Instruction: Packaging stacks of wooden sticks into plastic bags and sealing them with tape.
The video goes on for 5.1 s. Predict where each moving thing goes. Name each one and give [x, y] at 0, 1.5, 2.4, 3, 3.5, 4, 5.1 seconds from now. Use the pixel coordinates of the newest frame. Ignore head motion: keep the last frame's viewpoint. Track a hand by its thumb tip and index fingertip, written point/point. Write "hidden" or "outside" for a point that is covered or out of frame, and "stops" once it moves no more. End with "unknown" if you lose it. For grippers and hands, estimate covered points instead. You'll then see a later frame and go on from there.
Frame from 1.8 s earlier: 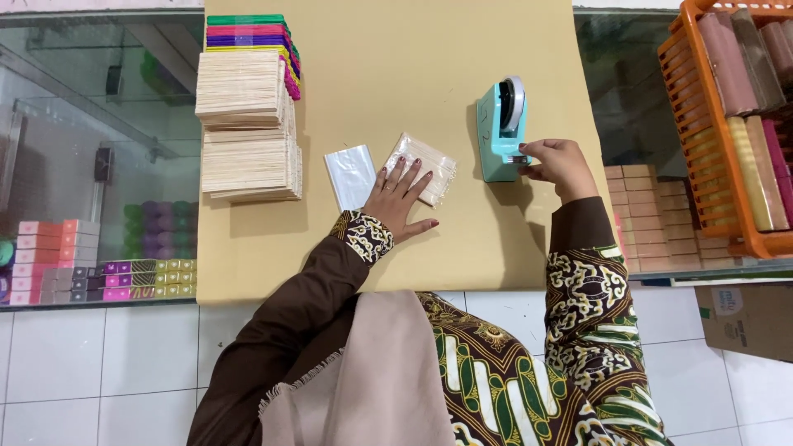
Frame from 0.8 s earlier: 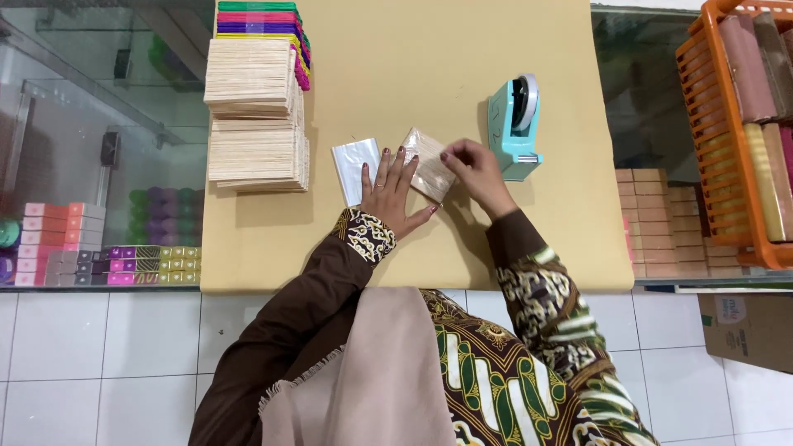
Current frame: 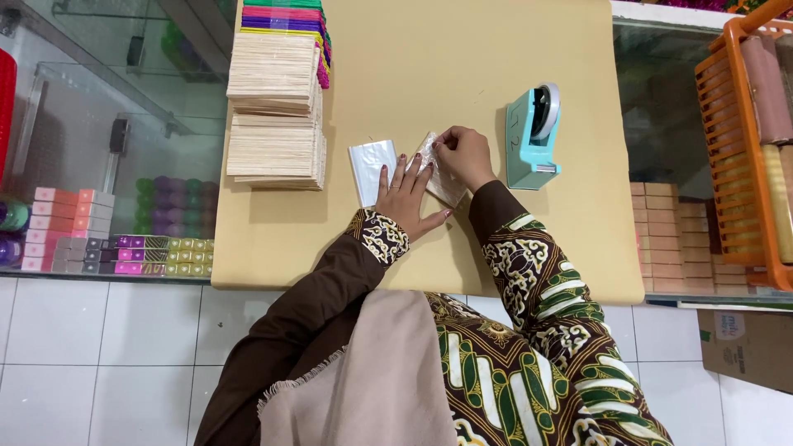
bagged pack of wooden sticks: [440, 171] [455, 161] stops
left hand: [449, 212]/[429, 166] [446, 222]/[436, 172] [452, 234]/[441, 185] [452, 233]/[442, 183] [453, 235]/[438, 181] [452, 235]/[438, 181] [449, 221]/[420, 162]
right hand: [438, 146]/[439, 145] [516, 159]/[517, 139] [555, 155]/[553, 161] [516, 198]/[517, 196] [459, 180]/[461, 178] [458, 180]/[460, 181] [438, 208]/[452, 167]

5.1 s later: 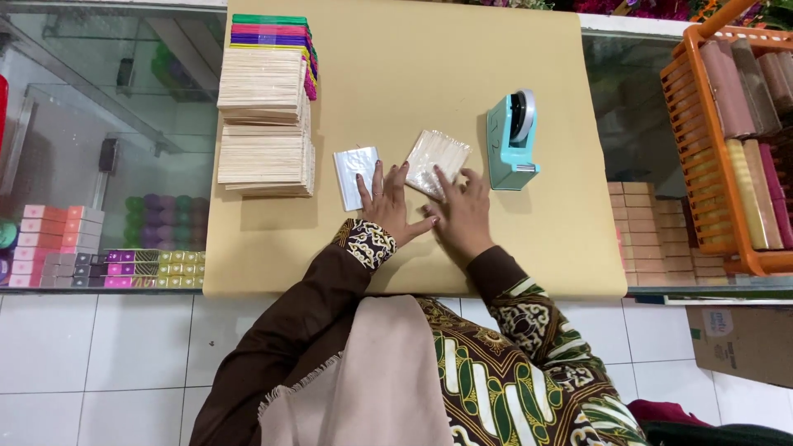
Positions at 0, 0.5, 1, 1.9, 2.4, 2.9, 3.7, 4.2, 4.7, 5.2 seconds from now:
bagged pack of wooden sticks: [437, 165] [439, 164] [428, 182] [425, 160] [520, 106] [555, 116] [552, 105] [542, 105] stops
left hand: [437, 221]/[406, 164] [408, 216]/[409, 172] [414, 199]/[400, 153] [410, 186]/[385, 153] [404, 202]/[397, 173] [404, 203]/[396, 176] [393, 199]/[374, 164] [385, 212]/[347, 163] [387, 209]/[380, 177] [393, 192]/[388, 180]
right hand: [425, 207]/[437, 168] [404, 205]/[427, 159] [433, 186]/[433, 177] [436, 183]/[456, 159] [548, 126]/[559, 106] [569, 122]/[580, 115] [552, 115]/[560, 105] [367, 185]/[377, 159] [403, 164]/[398, 152] [405, 174]/[414, 175]

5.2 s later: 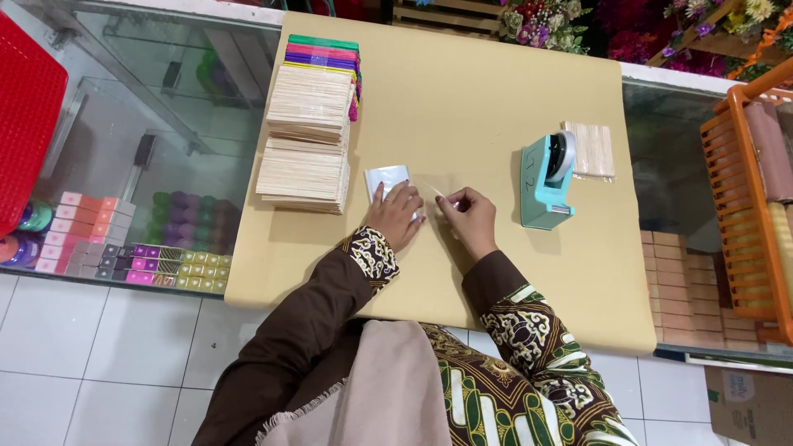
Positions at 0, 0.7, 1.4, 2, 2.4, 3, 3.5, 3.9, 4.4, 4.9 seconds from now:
clear plastic bag: [434, 198] [450, 200] [420, 243] [413, 253] [415, 254] [413, 251] [408, 252] [388, 261] [355, 273] [354, 273]
left hand: [423, 219]/[419, 207] [459, 201]/[458, 186] [424, 205]/[421, 202] [406, 195]/[407, 217] [409, 204]/[417, 206] [412, 210]/[409, 196] [406, 213]/[400, 201] [366, 223]/[360, 213] [327, 234]/[314, 213] [324, 238]/[300, 202]
right hand: [439, 203]/[447, 205] [470, 203]/[471, 155] [435, 193]/[431, 199] [429, 198]/[431, 216] [424, 208]/[429, 223] [423, 204]/[419, 204] [420, 203]/[418, 204] [395, 208]/[395, 210] [315, 176]/[352, 154] [327, 182]/[353, 150]

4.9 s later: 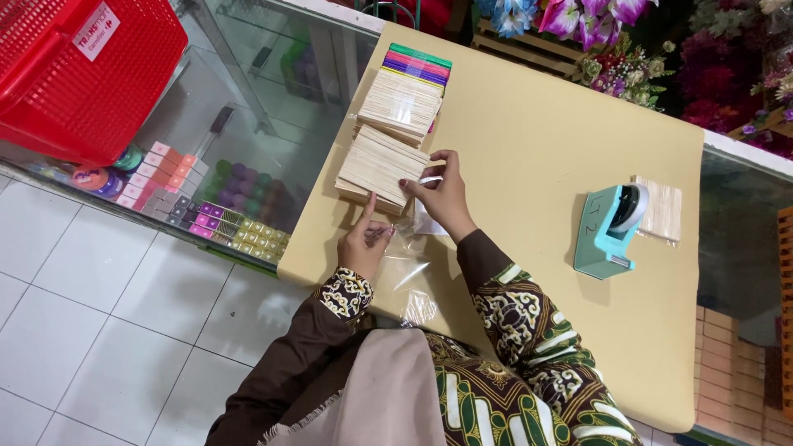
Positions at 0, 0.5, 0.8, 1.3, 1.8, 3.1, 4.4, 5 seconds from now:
bundle of plain wooden sticks: [384, 166] [510, 175] [562, 205] [544, 209] [528, 222] [527, 221] [511, 228] [507, 224]
clear plastic bag: [406, 273] [436, 273] [468, 273] [477, 273] [460, 254] [474, 260] [465, 274] [469, 276]
left hand: [385, 233]/[373, 195] [431, 225]/[432, 216] [483, 230]/[476, 210] [492, 230]/[486, 218] [489, 229]/[484, 199] [480, 205]/[467, 179] [496, 248]/[492, 196] [513, 249]/[503, 220]
right hand: [403, 182]/[433, 158] [539, 188]/[541, 176] [592, 211]/[591, 200] [575, 216]/[575, 206] [565, 220]/[562, 211] [567, 222]/[564, 215] [550, 226]/[547, 213] [536, 220]/[534, 204]

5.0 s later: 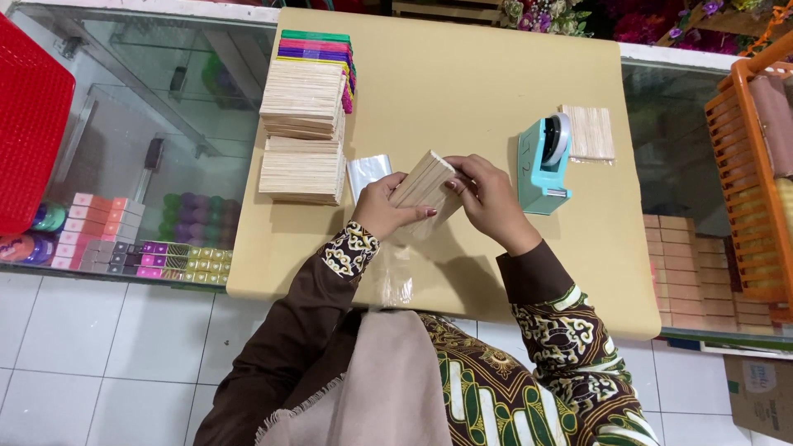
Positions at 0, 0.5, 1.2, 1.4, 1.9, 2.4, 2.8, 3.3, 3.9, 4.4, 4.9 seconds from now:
bundle of plain wooden sticks: [424, 190] [423, 200] [432, 194] [438, 193] [438, 190] [448, 210] [461, 130] [451, 159] stops
clear plastic bag: [401, 250] [403, 243] [426, 213] [434, 206] [438, 188] [449, 193] [454, 141] [445, 180] stops
left hand: [438, 212]/[424, 186] [438, 218]/[421, 208] [441, 179]/[430, 150] [431, 163]/[426, 156] [436, 161]/[434, 154] [435, 139]/[430, 130] [429, 152]/[426, 142] [433, 233]/[436, 201] [435, 233]/[432, 206] [424, 223]/[427, 203] [419, 220]/[415, 215]
right hand: [448, 178]/[442, 163] [442, 190]/[443, 162] [461, 180]/[459, 158] [475, 167]/[471, 159] [461, 192]/[479, 185] [487, 154]/[492, 124] [481, 159]/[484, 156] [458, 229]/[463, 227] [471, 204]/[468, 197] [482, 213]/[465, 195] [469, 224]/[463, 222]

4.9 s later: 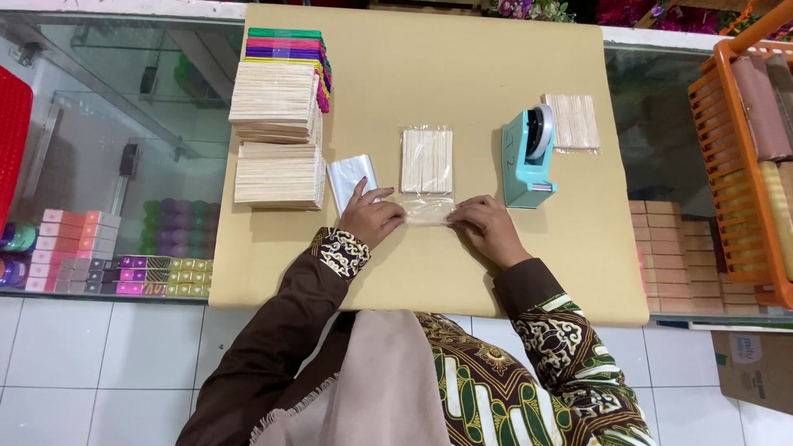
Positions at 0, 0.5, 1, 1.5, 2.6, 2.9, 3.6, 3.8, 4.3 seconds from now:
bundle of plain wooden sticks: [426, 161] [426, 161] [426, 161] [426, 161] [426, 161] [426, 161] [426, 161] [433, 177] [432, 184]
left hand: [405, 220]/[401, 215] [406, 214]/[405, 212] [407, 211]/[406, 209] [414, 221]/[409, 218] [431, 231]/[431, 218] [430, 228]/[427, 216] [427, 215]/[422, 215] [423, 215]/[419, 208] [413, 208]/[409, 205]
right hand: [456, 222]/[450, 221] [457, 208]/[452, 205] [468, 209]/[461, 198] [455, 226]/[454, 210] [453, 211]/[466, 202] [445, 223]/[448, 217] [442, 225]/[444, 213] [451, 219]/[449, 215] [459, 217]/[454, 213]

